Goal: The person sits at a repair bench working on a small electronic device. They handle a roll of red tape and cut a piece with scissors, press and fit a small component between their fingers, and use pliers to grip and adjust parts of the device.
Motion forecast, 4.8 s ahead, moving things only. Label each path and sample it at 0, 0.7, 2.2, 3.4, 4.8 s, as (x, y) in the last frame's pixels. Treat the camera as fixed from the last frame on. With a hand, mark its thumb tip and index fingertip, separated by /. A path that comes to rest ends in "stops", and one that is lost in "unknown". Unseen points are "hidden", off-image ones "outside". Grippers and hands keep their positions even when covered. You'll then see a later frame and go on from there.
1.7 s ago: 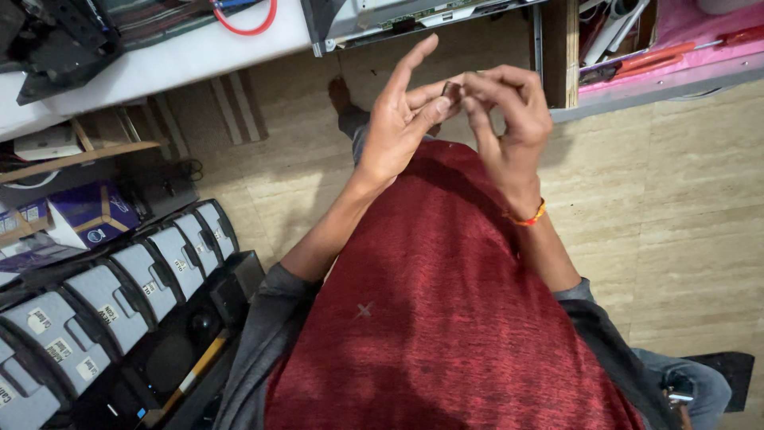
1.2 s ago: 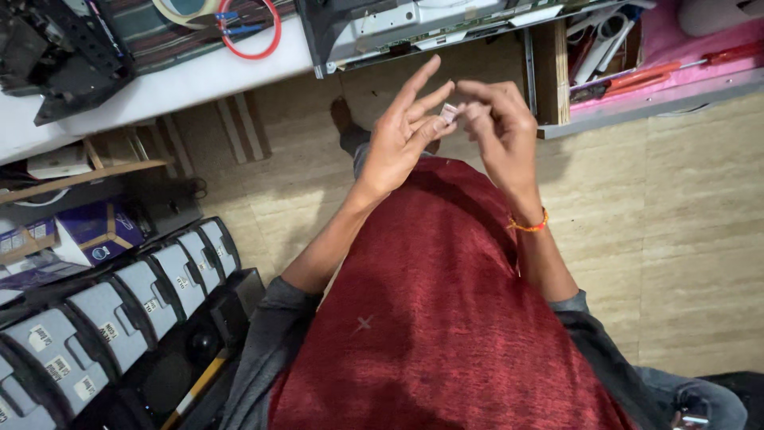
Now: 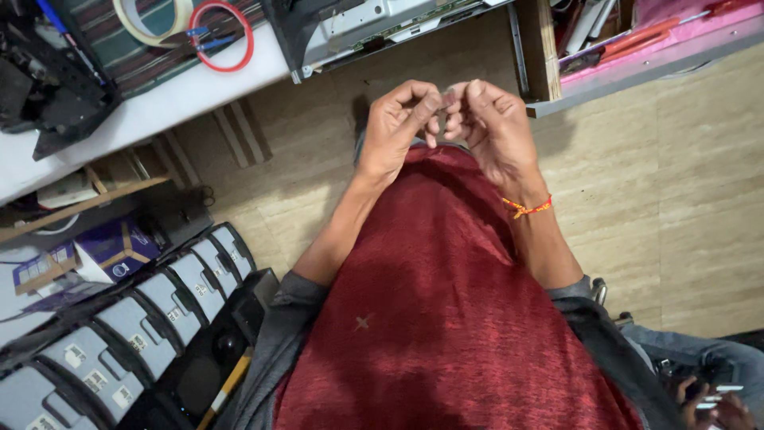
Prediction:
small dark component with red tape: (446, 98) (487, 59) (578, 110) (550, 94) (152, 65)
blue-handled snip scissors: (212, 41) (212, 41) hidden hidden outside
left hand: (434, 102)/(441, 103) (474, 56)/(480, 64) (575, 107)/(576, 98) (537, 113)/(536, 103) (160, 88)/(156, 73)
right hand: (472, 88)/(453, 96) (511, 59)/(490, 55) (595, 116)/(591, 108) (571, 95)/(570, 91) outside

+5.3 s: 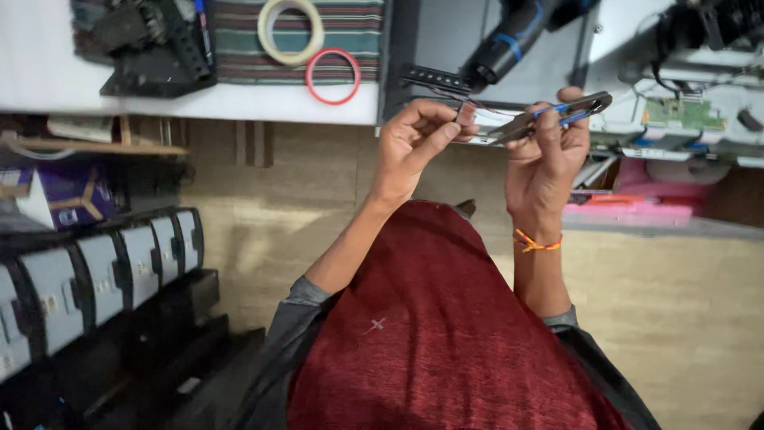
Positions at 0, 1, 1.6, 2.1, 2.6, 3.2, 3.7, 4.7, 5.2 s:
small dark component with red tape: (466, 113) (482, 141) (487, 137) (491, 135) (492, 139) (493, 138) (494, 138) (487, 133) (489, 133)
blue-handled snip scissors: (552, 117) (559, 156) (565, 149) (565, 151) (566, 151) (566, 144) stops
left hand: (451, 126)/(454, 116) (466, 152)/(472, 142) (474, 146)/(477, 141) (480, 150)/(479, 141) (479, 155)/(479, 143) (481, 153)/(481, 143) (481, 154)/(481, 144) (475, 151)/(474, 140) (476, 151)/(476, 139)
right hand: (555, 111)/(568, 93) (556, 146)/(584, 136) (570, 143)/(578, 129) (564, 148)/(596, 132) (562, 145)/(595, 128) (562, 138)/(587, 123) (558, 136)/(579, 121) (558, 141)/(574, 130) (557, 139)/(574, 127)

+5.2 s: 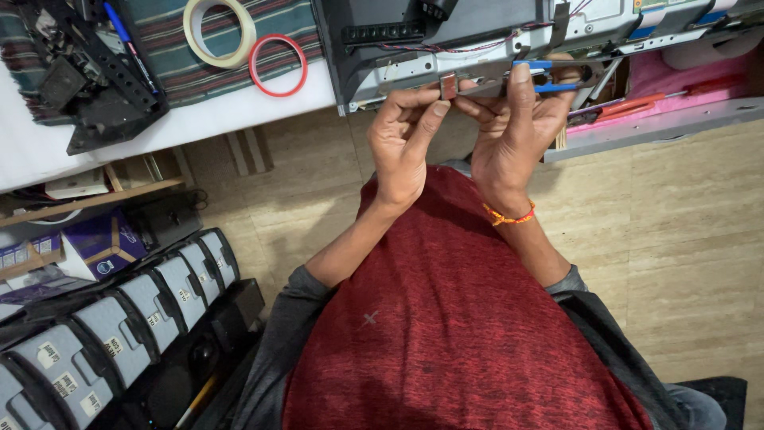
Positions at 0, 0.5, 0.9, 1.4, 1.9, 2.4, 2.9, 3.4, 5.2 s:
small dark component with red tape: (449, 87) (447, 90) (447, 89) (449, 84) (452, 89) (442, 81) (442, 84) (430, 94) (364, 108)
blue-handled snip scissors: (534, 78) (532, 79) (530, 78) (520, 76) (499, 75) (491, 72) (499, 71) (491, 113) hidden
left hand: (441, 110)/(437, 98) (440, 112)/(436, 100) (440, 110)/(436, 98) (442, 106)/(439, 94) (444, 107)/(439, 94) (434, 102)/(431, 89) (434, 101)/(433, 89) (420, 111)/(417, 99) (359, 121)/(360, 114)
right hand: (526, 72)/(544, 52) (524, 74)/(540, 55) (521, 73)/(540, 52) (514, 69)/(535, 53) (497, 63)/(489, 70) (492, 61)/(479, 65) (514, 64)/(506, 62) (456, 111)/(454, 89) outside/(439, 6)

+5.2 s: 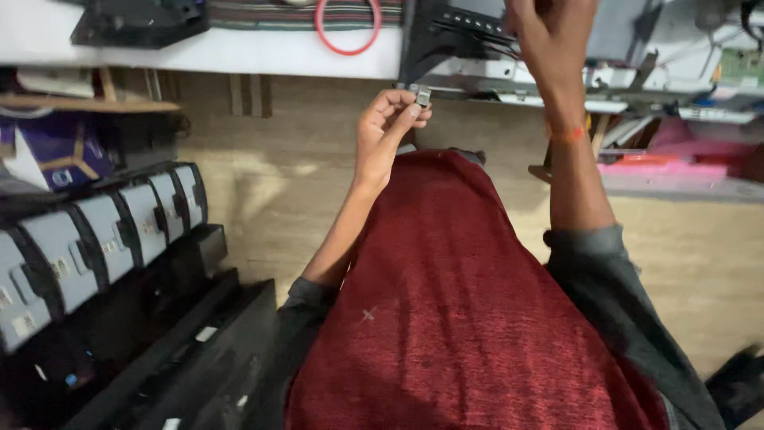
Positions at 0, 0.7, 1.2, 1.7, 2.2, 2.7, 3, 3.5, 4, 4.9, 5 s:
small dark component with red tape: (423, 97) (469, 140) (471, 161) (487, 174) (491, 179) (490, 176) (497, 161) (508, 154) (513, 165) stops
left hand: (414, 108)/(415, 101) (456, 148)/(463, 138) (455, 167)/(465, 154) (472, 176)/(477, 172) (476, 180)/(483, 179) (475, 172)/(482, 181) (470, 163)/(476, 173) (484, 134)/(481, 132) (508, 173)/(504, 163) (502, 171)/(505, 162) (500, 171)/(501, 164)
right hand: outside/(531, 19) (478, 154)/(490, 135) (471, 178)/(488, 160) (488, 187)/(502, 173) (501, 188)/(505, 179) (498, 183)/(502, 175) (499, 168)/(506, 159) (515, 159)/(517, 149) (519, 167)/(523, 158) (512, 173)/(518, 166) (509, 171)/(515, 165)

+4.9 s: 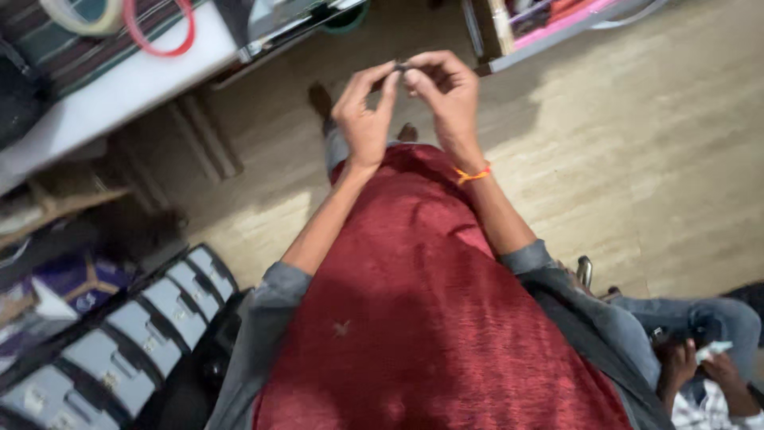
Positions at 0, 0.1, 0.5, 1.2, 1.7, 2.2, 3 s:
small dark component with red tape: (401, 67) (398, 70) (390, 76) (395, 82) (398, 81) (380, 68) (366, 58)
left hand: (392, 77)/(388, 65) (391, 79)/(387, 70) (385, 82)/(379, 83) (389, 87)/(388, 89) (392, 84)/(389, 87) (371, 68)/(363, 66) (358, 59)/(351, 54)
right hand: (411, 75)/(413, 64) (408, 76)/(411, 65) (399, 85)/(403, 66) (404, 87)/(407, 71) (408, 85)/(408, 76) (384, 74)/(383, 69) (374, 67)/(370, 48)

